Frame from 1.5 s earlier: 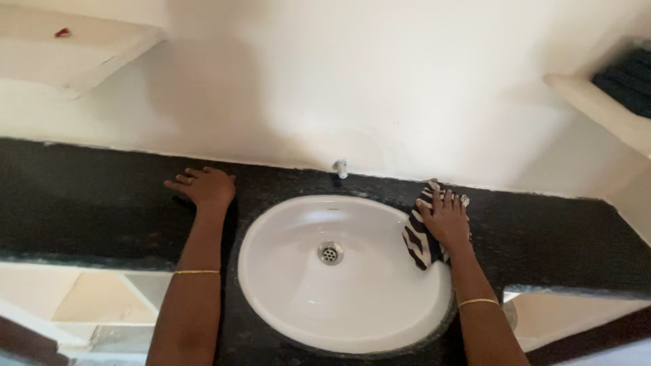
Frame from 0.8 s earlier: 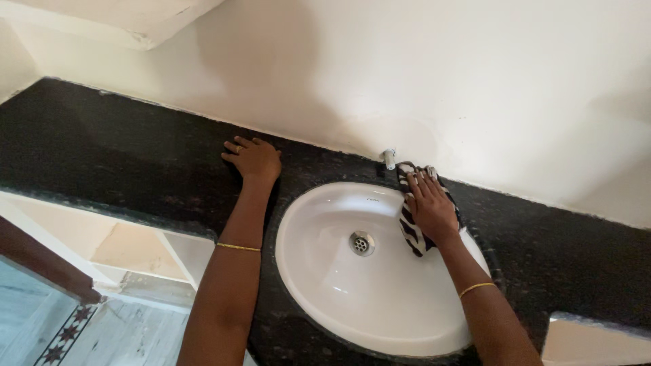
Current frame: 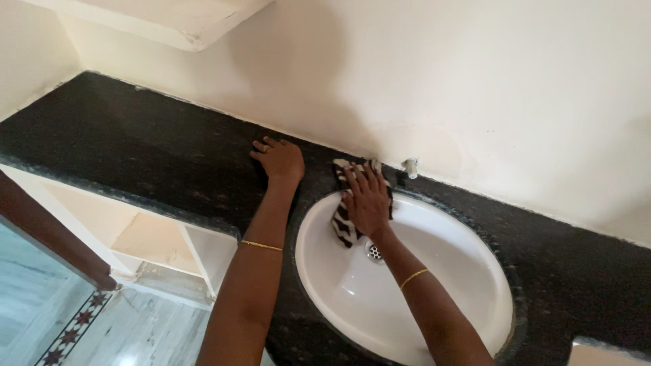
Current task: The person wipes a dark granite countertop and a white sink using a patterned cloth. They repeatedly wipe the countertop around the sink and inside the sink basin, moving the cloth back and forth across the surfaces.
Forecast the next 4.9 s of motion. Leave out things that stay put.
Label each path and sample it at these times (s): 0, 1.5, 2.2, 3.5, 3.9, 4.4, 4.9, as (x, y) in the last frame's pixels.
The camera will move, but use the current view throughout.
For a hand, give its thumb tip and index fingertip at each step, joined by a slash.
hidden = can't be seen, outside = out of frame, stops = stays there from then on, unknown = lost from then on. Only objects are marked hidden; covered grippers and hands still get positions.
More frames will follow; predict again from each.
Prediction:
black-and-white zebra-patterned cloth: (356, 199) (546, 310) (531, 253) (472, 239) (406, 205) (327, 230) (353, 290)
left hand: (291, 152)/(277, 138) (344, 192)/(333, 151) (345, 192)/(335, 149) (348, 197)/(337, 153) (355, 176)/(340, 158) stops
right hand: (345, 191)/(348, 167) (523, 297)/(514, 276) (511, 239)/(512, 219) (453, 245)/(444, 215) (389, 221)/(378, 199) (311, 240)/(304, 213) (343, 308)/(323, 282)

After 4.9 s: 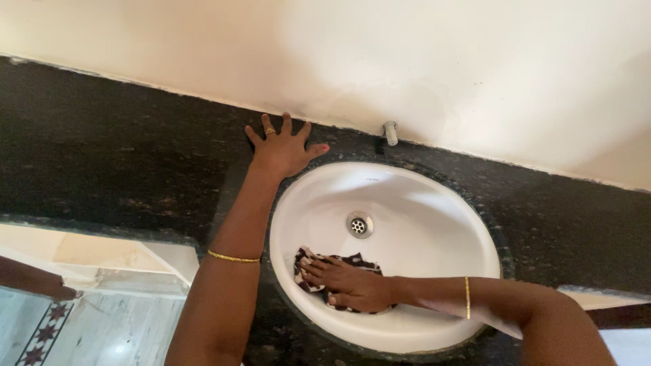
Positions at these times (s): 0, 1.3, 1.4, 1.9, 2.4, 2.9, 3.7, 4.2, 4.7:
black-and-white zebra-patterned cloth: (336, 277) (404, 305) (385, 311) outside (502, 338) (535, 223) (537, 247) outside outside
left hand: (327, 148)/(307, 123) (323, 146)/(308, 123) (322, 145)/(306, 121) (313, 142)/(299, 120) (295, 146)/(281, 126) (282, 152)/(267, 130) (304, 144)/(290, 117) outside/(477, 303) outside
right hand: (328, 299)/(301, 270) (386, 325)/(368, 297) (372, 340)/(349, 303) outside (480, 342)/(480, 307) (515, 212)/(523, 192) (515, 233)/(533, 218) outside (476, 275)/(483, 249)

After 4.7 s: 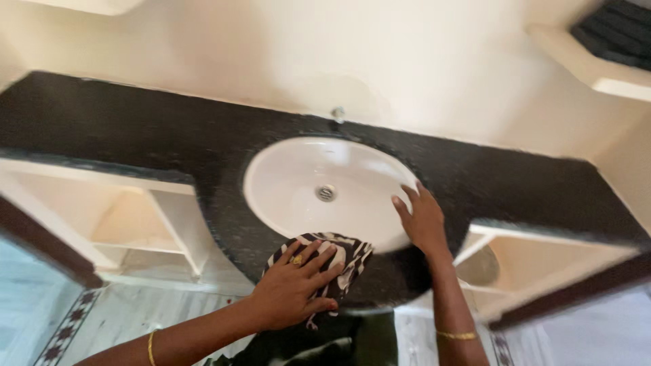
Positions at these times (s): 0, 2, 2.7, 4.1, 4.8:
black-and-white zebra-patterned cloth: (323, 268) (277, 218) (360, 282) (427, 192) (410, 177)
left hand: (335, 304)/(340, 264) (288, 229)/(284, 196) (345, 203)/(344, 166) (280, 163)/(268, 139) (281, 160)/(272, 139)
right hand: (395, 199)/(405, 186) (402, 227)/(411, 208) (345, 291)/(338, 266) (424, 193)/(419, 176) (401, 178)/(395, 161)

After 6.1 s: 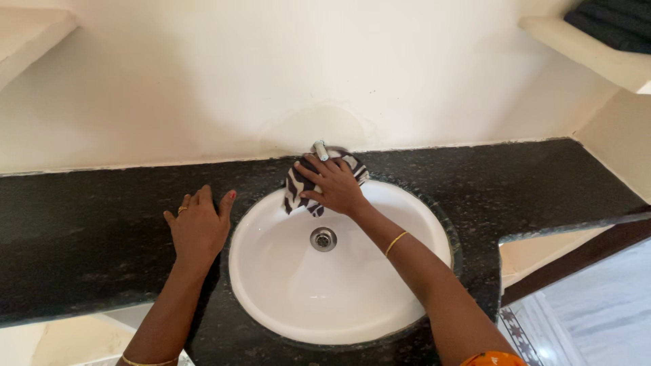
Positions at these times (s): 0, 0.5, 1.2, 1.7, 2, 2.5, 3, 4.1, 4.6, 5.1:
black-and-white zebra-patterned cloth: (319, 181) (429, 209) (321, 291) (311, 239) (376, 242) (358, 343) (237, 324) (166, 228) (172, 245) (198, 293)
left hand: (232, 196)/(204, 191) (236, 194)/(212, 192) (249, 196)/(225, 193) (245, 197)/(222, 195) (236, 192)/(221, 203) (230, 189)/(223, 196) (262, 290)/(240, 254) (209, 233)/(201, 200) (220, 251)/(208, 216) (228, 311)/(224, 271)
right hand: (300, 197)/(297, 164) (410, 221)/(403, 193) (309, 308)/(294, 290) (303, 258)/(293, 232) (360, 262)/(357, 233) (356, 353)/(335, 312) (245, 248)/(254, 197) (368, 215)/(370, 185) stops

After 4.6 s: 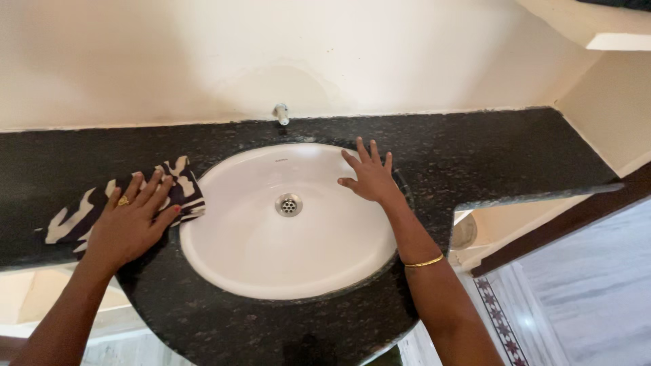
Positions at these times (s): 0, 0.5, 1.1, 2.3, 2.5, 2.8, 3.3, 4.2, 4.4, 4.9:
black-and-white zebra-patterned cloth: (127, 205) (148, 250) (202, 155) (153, 266) (187, 296) (310, 326) (331, 322) (391, 141) (394, 138) (405, 222)
left hand: (177, 213)/(167, 179) (179, 269)/(176, 231) (210, 180)/(214, 152) (190, 287)/(199, 251) (234, 321)/(240, 279) (349, 353)/(346, 287) (293, 301)/(272, 244) (295, 288)/(274, 244) (289, 287)/(266, 243) (229, 260)/(209, 220)
right hand: (337, 183)/(343, 152) (335, 184)/(341, 154) (348, 190)/(352, 161) (346, 190)/(349, 166) (341, 181)/(345, 157) (324, 188)/(320, 156) (324, 358)/(305, 323) (375, 144)/(377, 125) (377, 142)/(380, 124) (393, 233)/(380, 219)

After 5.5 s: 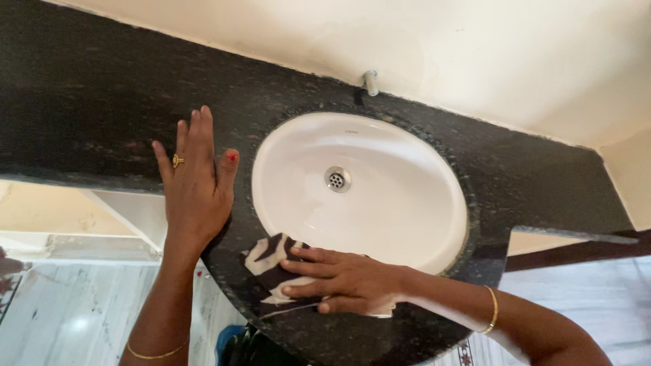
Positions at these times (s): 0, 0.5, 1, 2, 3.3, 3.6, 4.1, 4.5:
black-and-white zebra-patterned cloth: (305, 274) (242, 148) (338, 110) (460, 254) (261, 272) (228, 186) (199, 95) (207, 139)
left hand: (235, 153)/(201, 113) (215, 152)/(181, 111) (224, 153)/(193, 119) (232, 156)/(201, 130) (299, 272)/(289, 225) (264, 187)/(251, 144) (236, 93)/(219, 63) (240, 139)/(231, 105)
right hand: (321, 308)/(285, 291) (256, 176)/(233, 152) (326, 117)/(324, 90) (449, 258)/(456, 229) (410, 176)/(408, 167) (413, 182)/(412, 168) (414, 186)/(412, 172) (403, 190)/(403, 181)

